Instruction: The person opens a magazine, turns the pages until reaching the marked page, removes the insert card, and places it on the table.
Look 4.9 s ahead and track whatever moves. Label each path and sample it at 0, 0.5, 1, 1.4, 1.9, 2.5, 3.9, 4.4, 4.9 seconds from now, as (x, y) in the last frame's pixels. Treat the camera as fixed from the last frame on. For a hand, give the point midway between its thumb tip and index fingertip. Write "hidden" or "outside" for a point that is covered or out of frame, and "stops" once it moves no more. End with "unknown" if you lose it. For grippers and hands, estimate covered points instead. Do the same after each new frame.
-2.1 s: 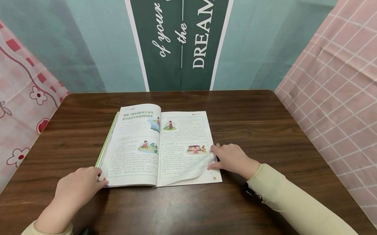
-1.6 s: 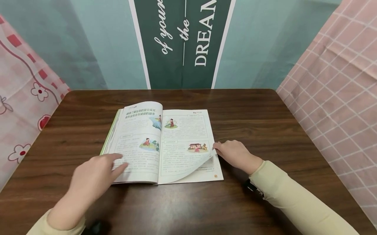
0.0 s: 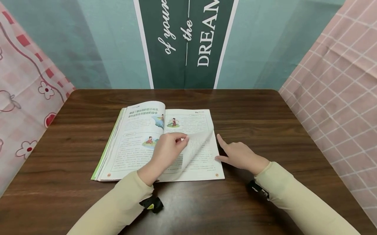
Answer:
left hand: (193, 139) (147, 137) (121, 147) (105, 160) (107, 173) (115, 157) (174, 135) (122, 147) (107, 164)
right hand: (221, 148) (219, 160) (220, 164) (221, 165) (219, 163) (220, 156) (219, 159) (220, 165) (219, 163)

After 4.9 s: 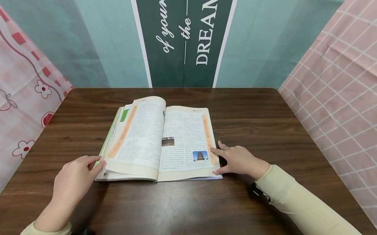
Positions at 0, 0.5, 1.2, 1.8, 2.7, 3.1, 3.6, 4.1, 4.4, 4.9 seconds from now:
left hand: (105, 163) (105, 170) (164, 155) (211, 149) (120, 143) (103, 160) (101, 179) (101, 179) (100, 174) (103, 172)
right hand: (216, 162) (219, 153) (219, 151) (217, 151) (216, 163) (218, 158) (200, 133) (193, 128) (193, 126) (195, 124)

